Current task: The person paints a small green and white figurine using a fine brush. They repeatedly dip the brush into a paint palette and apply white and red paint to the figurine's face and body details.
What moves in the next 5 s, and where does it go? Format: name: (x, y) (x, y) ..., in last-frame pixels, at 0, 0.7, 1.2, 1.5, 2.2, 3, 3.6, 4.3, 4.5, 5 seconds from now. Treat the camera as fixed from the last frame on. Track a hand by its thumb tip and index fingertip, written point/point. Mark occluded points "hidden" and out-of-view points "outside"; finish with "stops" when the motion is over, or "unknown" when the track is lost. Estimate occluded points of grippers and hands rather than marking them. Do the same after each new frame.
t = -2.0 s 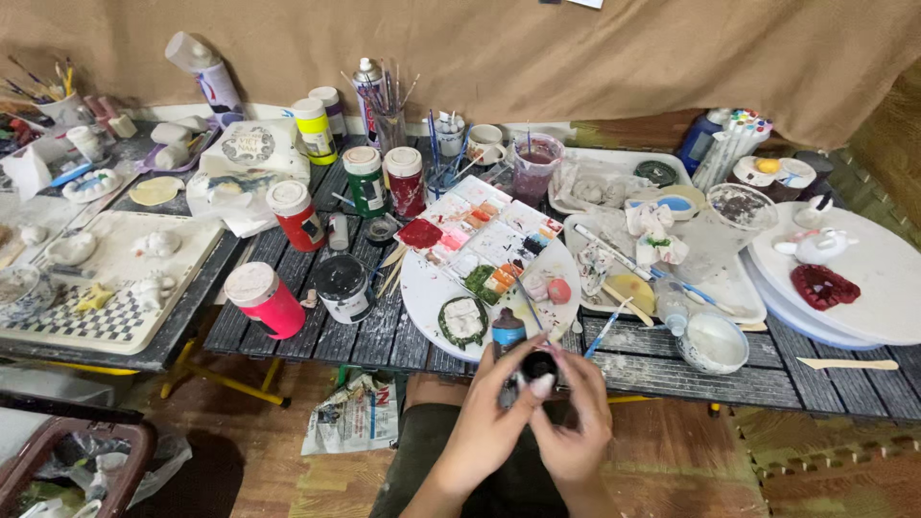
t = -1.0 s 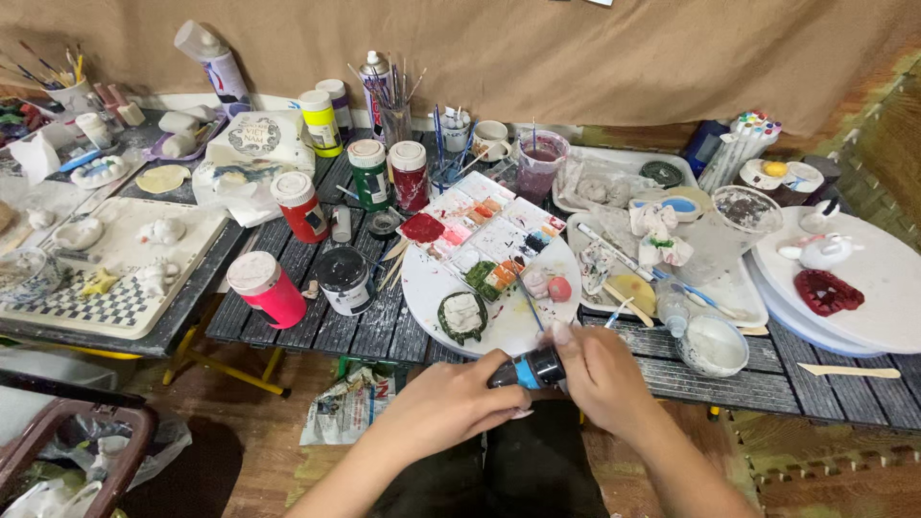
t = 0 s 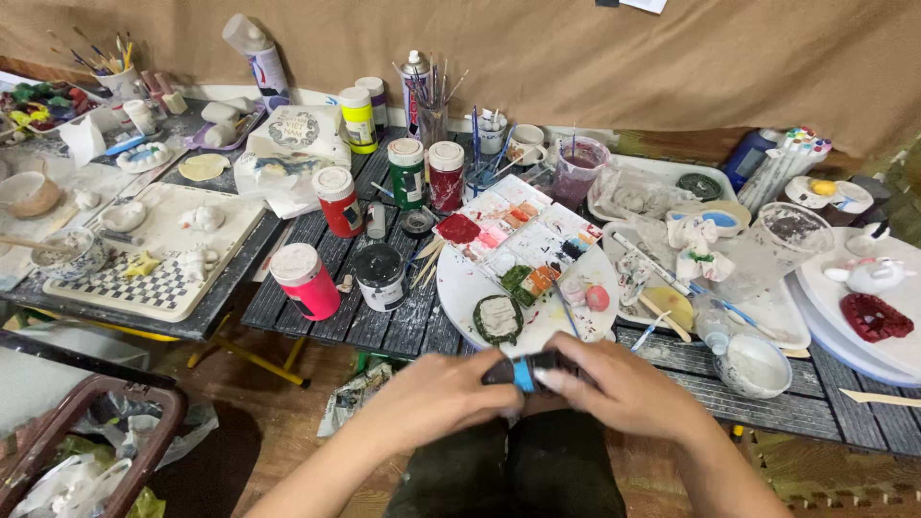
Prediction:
small dark paint bottle with blue label: (515, 374) (381, 198) (386, 234) stops
fine blue-handled paintbrush: (568, 312) (568, 312) (581, 307) (582, 294) (650, 313) (604, 271) (620, 278) (650, 344) (639, 348) (597, 324)
green and white figurine: (498, 318) (498, 318) (498, 318) (498, 318) (490, 312) (495, 315) (496, 316) (479, 322) (490, 329) (520, 344)
left hand: (494, 415)/(505, 408) (379, 218)/(393, 204) (486, 331)/(466, 261) (506, 358)/(469, 285) (496, 350)/(477, 286) (492, 358)/(481, 289) (495, 357)/(482, 290) (467, 333)/(460, 294) (448, 331)/(482, 299) (481, 351)/(506, 313)
right hand: (554, 380)/(543, 360) (582, 295)/(591, 296) (570, 324)/(586, 316) (584, 334)/(594, 313) (685, 323)/(663, 319) (616, 274)/(609, 271) (635, 282)/(631, 280) (665, 348)/(660, 343) (663, 361)/(660, 352) (628, 356)/(605, 345)

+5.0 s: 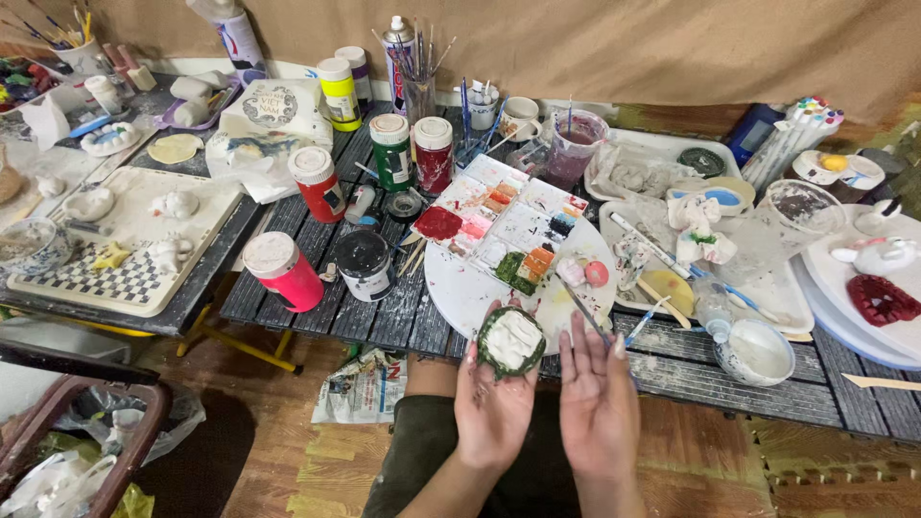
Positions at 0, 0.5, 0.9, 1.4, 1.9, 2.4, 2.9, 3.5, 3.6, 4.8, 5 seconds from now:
fine blue-handled paintbrush: (593, 319) (590, 314) (622, 345) (616, 425) (610, 432) stops
green and white figurine: (511, 341) (537, 358) (524, 363) (513, 368) stops
left hand: (470, 348)/(497, 306) (504, 354)/(533, 318) (485, 349)/(523, 311) (468, 357)/(506, 306) (466, 358)/(504, 305) (467, 356)/(502, 307) stops
right hand: (625, 350)/(601, 338) (617, 347)/(596, 326) (642, 366)/(634, 356) (643, 440)/(652, 440) (622, 433)/(632, 434) stops

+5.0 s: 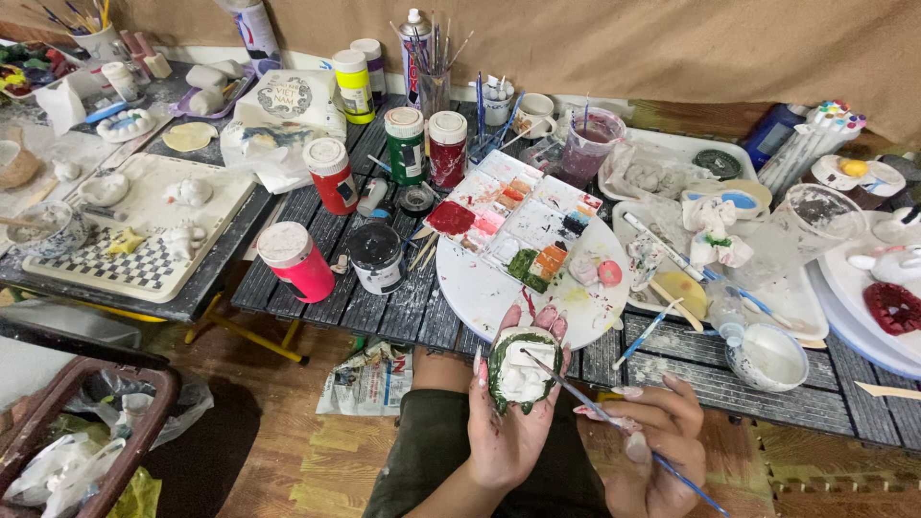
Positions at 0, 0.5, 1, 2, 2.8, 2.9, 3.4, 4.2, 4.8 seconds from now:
fine blue-handled paintbrush: (623, 432) (623, 431) (643, 442) (642, 439) (642, 438) (639, 437) (640, 436) (726, 437) (634, 267)
green and white figurine: (524, 368) (525, 369) (522, 369) (518, 371) (518, 370) (518, 370) (519, 370) (507, 344) (484, 288)
left hand: (480, 360)/(516, 310) (481, 358)/(517, 310) (476, 358)/(514, 309) (471, 360)/(506, 309) (472, 361)/(507, 309) (471, 360)/(508, 310) (473, 361)/(507, 310) (463, 334)/(496, 286) (451, 281)/(472, 246)
right hand: (633, 432)/(644, 431) (635, 432)/(643, 428) (647, 444)/(652, 444) (651, 432)/(659, 432) (653, 435)/(663, 437) (652, 434)/(659, 435) (652, 435)/(660, 434) (717, 417)/(716, 417) (635, 267)/(639, 268)

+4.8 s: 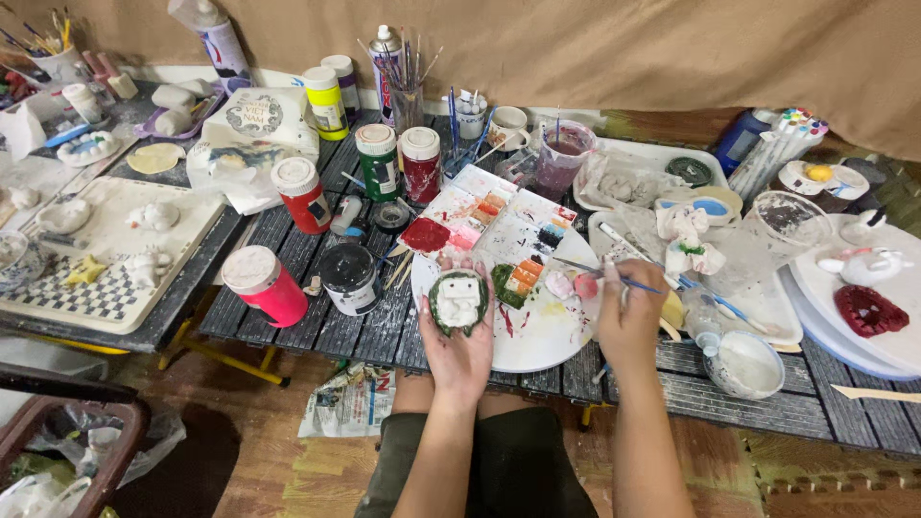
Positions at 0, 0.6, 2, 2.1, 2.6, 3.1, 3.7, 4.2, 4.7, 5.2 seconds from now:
fine blue-handled paintbrush: (607, 275) (626, 302) (592, 405) (593, 405) (594, 405) (607, 406) stops
green and white figurine: (459, 301) (475, 315) (495, 338) stops
left hand: (425, 295)/(446, 259) (435, 309)/(464, 268) (451, 335)/(486, 285) stops
right hand: (609, 275)/(612, 275) (640, 298)/(633, 298) (604, 407)/(609, 407) (602, 406)/(607, 404) (603, 409)/(607, 407) (617, 409)/(620, 405) (620, 413)/(624, 409) (624, 410)/(626, 407) (612, 420)/(617, 413) (615, 413)/(624, 406)

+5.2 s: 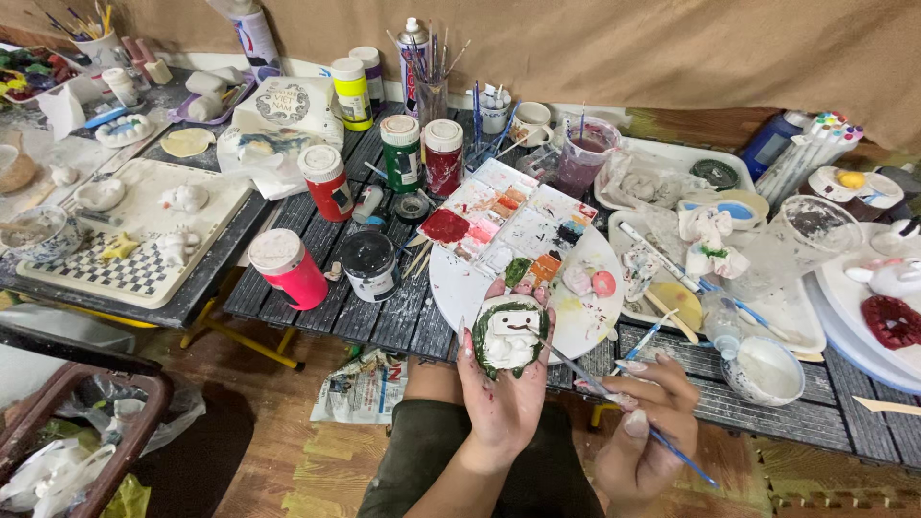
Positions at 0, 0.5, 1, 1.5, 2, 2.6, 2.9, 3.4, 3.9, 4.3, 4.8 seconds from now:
fine blue-handled paintbrush: (625, 410) (630, 412) (679, 415) (707, 376) (678, 368) (693, 357) (712, 344) (699, 340) (693, 324) (713, 213) (605, 118)
green and white figurine: (511, 335) (511, 336) (506, 329) (503, 317) (499, 316) (482, 317) (482, 315) (479, 317) (481, 313) (490, 303) (505, 289)
left hand: (463, 330)/(500, 281) (465, 331)/(500, 282) (463, 322)/(497, 276) (463, 308)/(492, 268) (459, 303)/(496, 266) (446, 306)/(477, 268) (445, 305)/(476, 268) (443, 309)/(472, 272) (446, 305)/(474, 271) (457, 296)/(482, 263) (471, 280)/(498, 251)
right hand: (630, 412)/(640, 406) (637, 412)/(645, 408) (691, 413)/(684, 410) (742, 390)/(725, 378) (708, 377)/(694, 374) (720, 369)/(707, 367) (741, 361)/(734, 362) (727, 356)/(721, 348) (718, 339)/(717, 339) (714, 205)/(712, 203) (591, 120)/(602, 122)

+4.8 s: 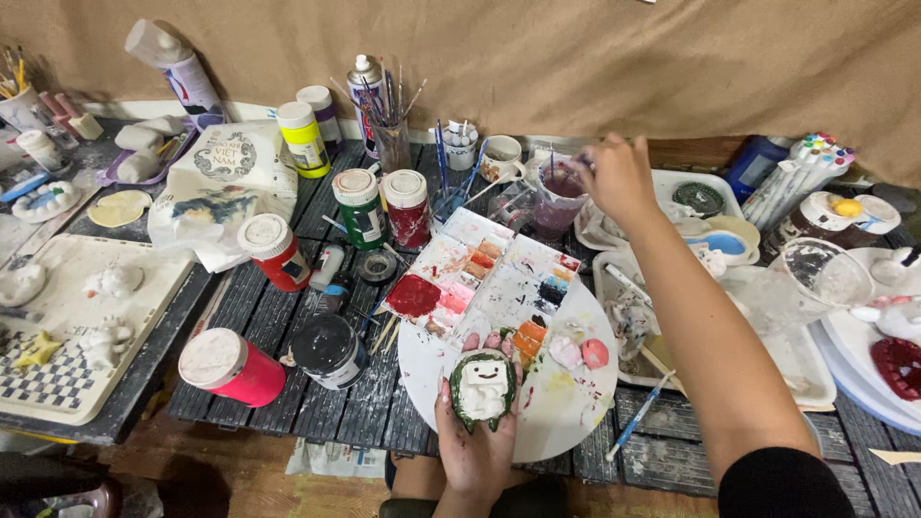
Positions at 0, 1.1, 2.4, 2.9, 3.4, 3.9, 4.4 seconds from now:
fine blue-handled paintbrush: (583, 163) (603, 150) (812, 358) (660, 409) (692, 385) (722, 417) (636, 370)
green and white figurine: (484, 387) (488, 382) (462, 423) (447, 422) (453, 424) (464, 432) (467, 433)
white rectangular paint palette: (485, 288) (485, 288) (485, 288) (493, 301) (512, 303) (523, 314) (523, 314)
left hand: (443, 382)/(473, 338) (450, 374)/(482, 336) (420, 418)/(453, 367) (408, 417)/(440, 374) (413, 420)/(445, 378) (425, 425)/(459, 381) (429, 425)/(462, 385)
right hand: (568, 165)/(580, 167) (587, 141)/(606, 145) (805, 342)/(784, 345) (665, 418)/(671, 416) (699, 385)/(706, 388) (723, 415)/(732, 420) (624, 370)/(632, 368)

